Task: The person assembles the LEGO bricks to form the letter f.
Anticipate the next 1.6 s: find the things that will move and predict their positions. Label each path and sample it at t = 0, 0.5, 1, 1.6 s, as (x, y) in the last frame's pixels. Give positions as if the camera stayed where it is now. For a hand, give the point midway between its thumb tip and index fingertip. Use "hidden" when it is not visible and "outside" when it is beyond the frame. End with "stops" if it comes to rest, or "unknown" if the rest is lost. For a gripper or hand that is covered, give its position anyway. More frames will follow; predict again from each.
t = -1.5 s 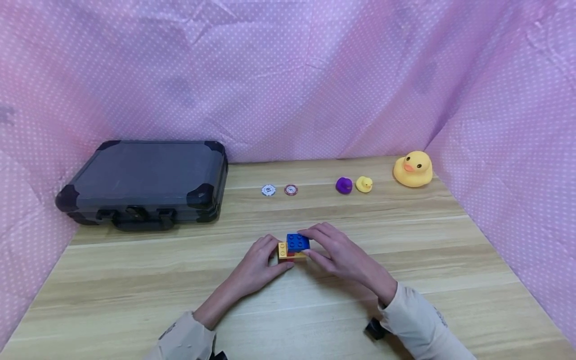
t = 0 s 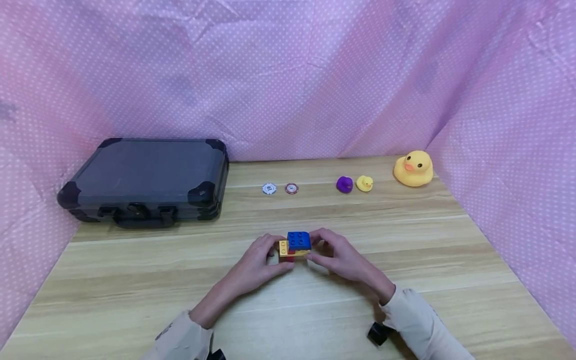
blue LEGO brick: (299, 241) (299, 240) (298, 223) (298, 217)
yellow and red LEGO assembly: (290, 253) (290, 252) (292, 240) (293, 235)
left hand: (287, 254) (279, 252) (281, 239) (282, 234)
right hand: (305, 252) (305, 251) (304, 239) (302, 235)

